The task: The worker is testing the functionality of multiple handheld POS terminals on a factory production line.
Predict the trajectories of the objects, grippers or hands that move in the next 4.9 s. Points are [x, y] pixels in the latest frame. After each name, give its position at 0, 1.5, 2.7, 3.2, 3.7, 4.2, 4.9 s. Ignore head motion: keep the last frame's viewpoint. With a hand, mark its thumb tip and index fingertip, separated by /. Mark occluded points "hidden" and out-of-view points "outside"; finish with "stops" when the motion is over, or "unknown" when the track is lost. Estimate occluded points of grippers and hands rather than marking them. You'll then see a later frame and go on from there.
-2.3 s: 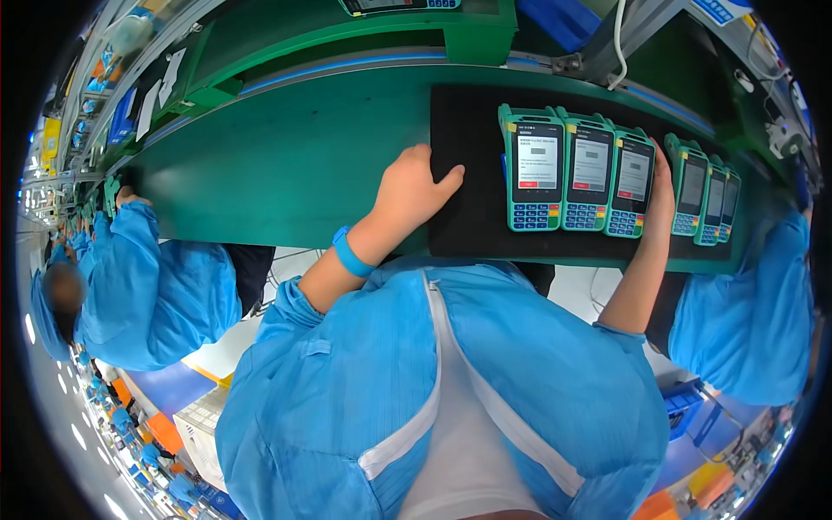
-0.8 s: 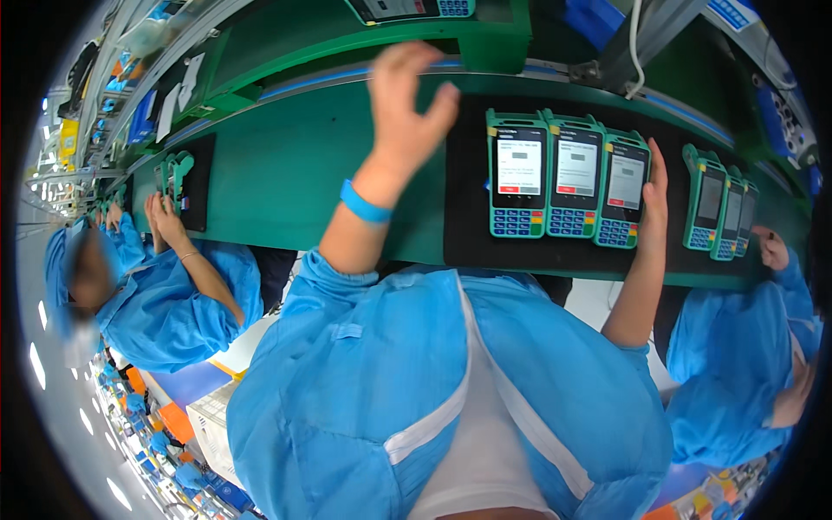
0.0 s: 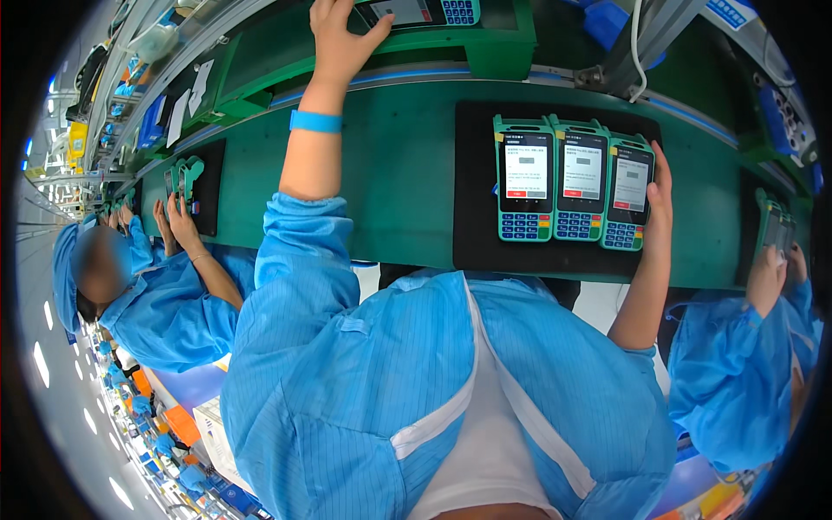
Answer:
left hand: [385, 17]/outside [502, 183]/[481, 123] [401, 51]/[383, 21] [427, 97]/[417, 66] [507, 169]/[493, 123] [509, 158]/[493, 125] [503, 159]/[496, 126]
right hand: [653, 183]/[652, 144] [628, 204]/[660, 159] [651, 189]/[660, 160] [649, 191]/[658, 159] [628, 195]/[649, 153] [597, 171]/[645, 135] [639, 174]/[660, 142]

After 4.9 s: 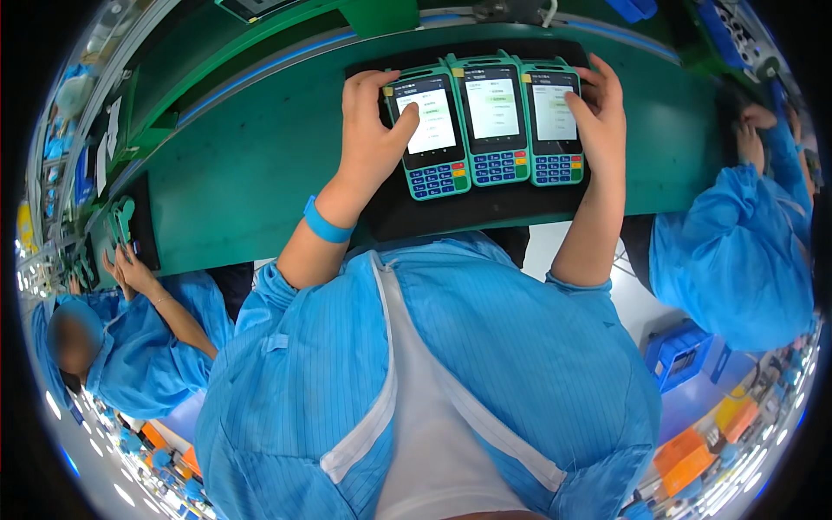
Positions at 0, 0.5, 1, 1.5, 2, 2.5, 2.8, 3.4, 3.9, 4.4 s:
green POS terminal: hidden hidden [157, 198] [157, 198] [157, 198] [177, 183] [217, 179] [247, 205] [226, 207] [226, 207]
green POS terminal: hidden hidden [175, 192] [175, 192] [175, 192] [175, 192] [258, 184] [268, 200] [275, 191] [275, 191]
black mat: hidden hidden [201, 190] [201, 190] [201, 190] [201, 190] [277, 186] [277, 204] [280, 195] [280, 195]
left hand: [411, 110]/[397, 76] [391, 118]/[379, 87] [275, 25]/outside [322, 81]/[301, 48] [197, 172]/[190, 150] [165, 175]/[167, 170] [199, 167]/[194, 160] [221, 194]/[205, 185] [274, 224]/[258, 199] [250, 223]/[229, 199]
right hand: [573, 97]/[593, 60] [583, 102]/[583, 70] [584, 100]/[580, 69] [585, 99]/[581, 69] [588, 97]/[583, 69] [601, 87]/[588, 64] [596, 88]/[586, 63] [611, 83]/[596, 60] [624, 85]/[604, 64] [624, 85]/[605, 66]

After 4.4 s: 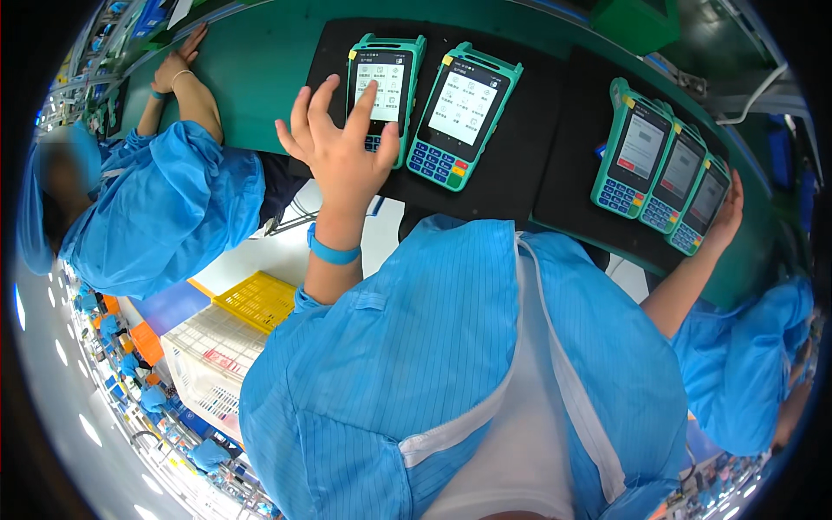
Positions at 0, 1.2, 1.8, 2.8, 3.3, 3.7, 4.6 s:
green POS terminal: [634, 151] [634, 151] [634, 151] [634, 151] [634, 151] [634, 151] [735, 223]
green POS terminal: [675, 178] [675, 178] [675, 178] [675, 178] [675, 178] [675, 178] [750, 239]
green POS terminal: [702, 207] [702, 207] [702, 207] [702, 207] [702, 207] [702, 207] [758, 256]
black mat: [640, 166] [640, 166] [640, 166] [640, 166] [640, 166] [640, 166] [731, 229]
green POS terminal: [382, 95] [382, 95] [382, 95] [382, 95] [382, 95] [382, 95] [585, 139]
green POS terminal: [462, 117] [462, 117] [462, 117] [462, 117] [462, 117] [462, 117] [642, 170]
black mat: [432, 123] [432, 123] [432, 123] [432, 123] [432, 123] [387, 103] [567, 132]
left hand: [387, 127]/[379, 88] [389, 124]/[385, 89] [567, 169]/[570, 93] [619, 160]/[626, 86] [556, 97]/[555, 29] [276, 95]/[258, 95] [495, 104]/[475, 72]
right hand: [740, 196]/[730, 169] [740, 195]/[731, 169] [731, 190]/[729, 163] [701, 215]/[737, 183] [705, 218]/[734, 185] [733, 228]/[756, 207] [726, 182]/[733, 150]

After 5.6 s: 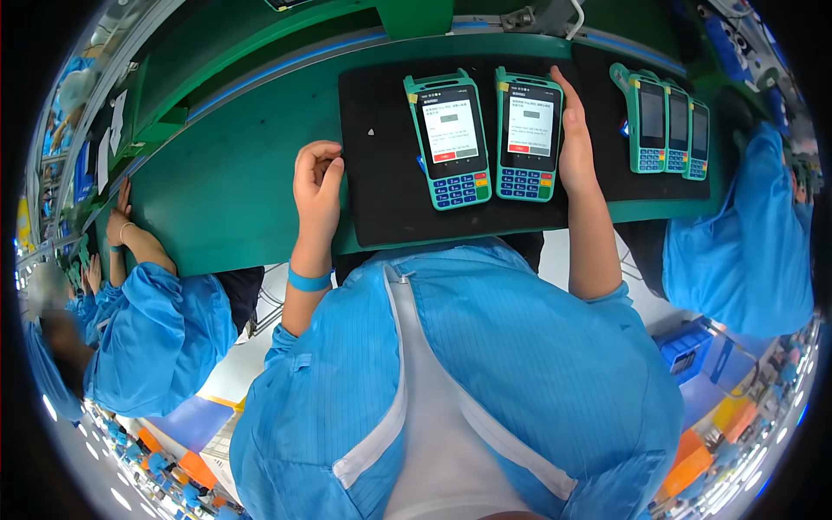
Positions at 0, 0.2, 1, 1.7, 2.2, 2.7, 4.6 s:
left hand: [338, 159]/[338, 144] [374, 156]/[360, 117] [436, 142]/[410, 77] [458, 146]/[416, 75] [384, 105]/[372, 68] [459, 119]/[461, 83] outside
right hand: [568, 108]/[554, 75] [564, 108]/[546, 70] [563, 119]/[560, 66] [540, 154]/[554, 67] [544, 133]/[554, 67] [540, 127]/[534, 88] [547, 115]/[540, 83]

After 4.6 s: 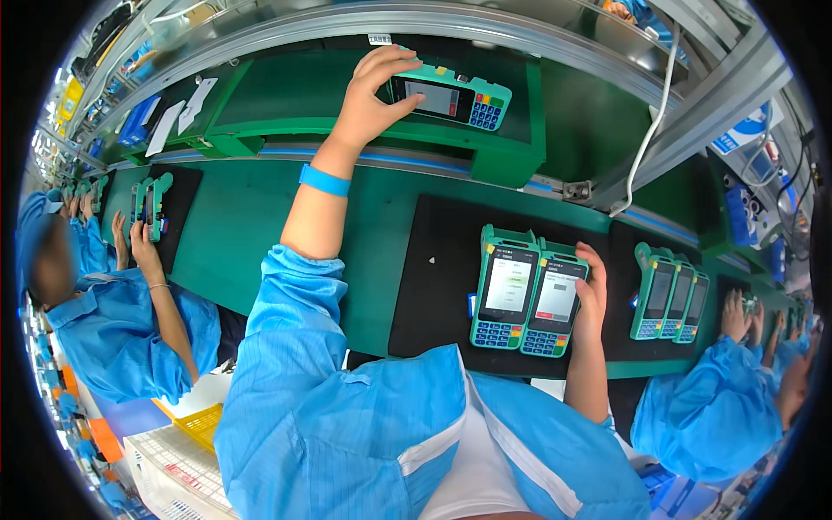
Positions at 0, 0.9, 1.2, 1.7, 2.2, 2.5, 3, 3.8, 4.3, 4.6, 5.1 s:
green POS terminal: hidden hidden hidden hidden hidden hidden [233, 226] [233, 226] [235, 228] [240, 230] [255, 238]
green POS terminal: hidden hidden hidden hidden hidden hidden [291, 235] [291, 235] [306, 235] [317, 236] [317, 236]
black mat: hidden hidden hidden hidden hidden hidden [307, 255] [307, 255] [322, 245] [333, 254] [333, 254]
left hand: [415, 97]/[418, 66] [484, 263]/[480, 210] [493, 295]/[500, 225] [497, 302]/[508, 238] [495, 301]/[509, 240] [494, 300]/[508, 239] [500, 303]/[511, 238] [208, 223]/[208, 211] [216, 206]/[220, 209] [211, 213]/[215, 215] [506, 307]/[485, 237]
right hand: [576, 283]/[577, 253] [572, 282]/[575, 245] [568, 295]/[578, 248] [568, 314]/[580, 252] [567, 318]/[578, 253] [566, 317]/[579, 253] [566, 316]/[578, 252] [585, 294]/[594, 241] [581, 292]/[590, 243] [570, 317]/[593, 248] [566, 315]/[592, 248]

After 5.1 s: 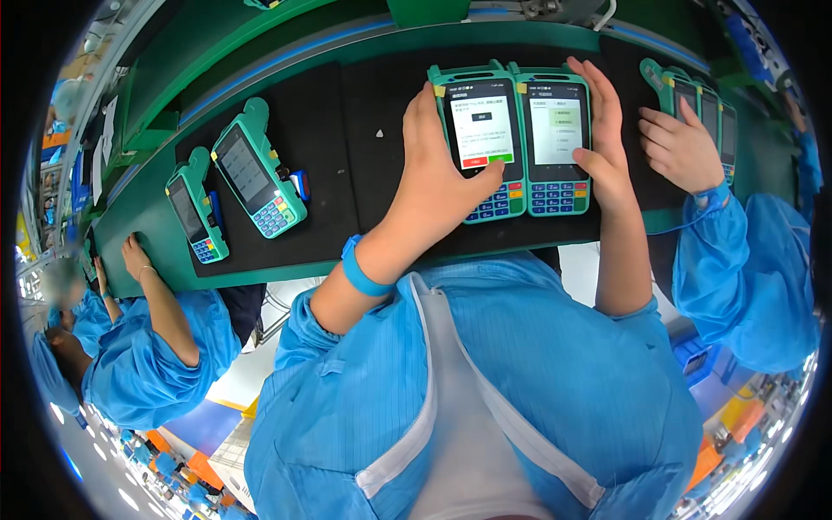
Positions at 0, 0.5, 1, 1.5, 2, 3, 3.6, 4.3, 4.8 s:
green POS terminal: [482, 142] [482, 142] [482, 142] [482, 142] [482, 142] [708, 153] [721, 164] stops
green POS terminal: [555, 140] [555, 140] [555, 140] [555, 140] [555, 140] [730, 160] [741, 171] stops
black mat: [474, 148] [474, 148] [474, 148] [474, 148] [474, 148] [697, 150] [705, 160] stops
green POS terminal: [195, 208] [195, 208] [195, 208] [195, 208] [201, 207] [444, 145] [466, 151] [478, 153] [477, 152]
green POS terminal: [256, 172] [256, 172] [256, 172] [256, 172] [274, 169] [575, 123] [587, 128] [580, 136] [580, 137]
black mat: [266, 175] [266, 175] [266, 175] [266, 175] [282, 176] [502, 140] [522, 150] stops
left hand: [490, 164]/[430, 84] [317, 37]/outside outside [248, 217]/[227, 200] [175, 207]/[181, 213] [388, 143]/[359, 127] [440, 141]/[382, 83] [443, 152]/[406, 84] [468, 157]/[426, 91]
right hand: [576, 157]/[583, 65] [573, 157]/[575, 69] [572, 155]/[575, 70] [593, 134]/[593, 63] [660, 147]/[675, 68] [649, 100]/[607, 56] [583, 115]/[598, 61] [606, 129]/[604, 72] [604, 122]/[605, 73]

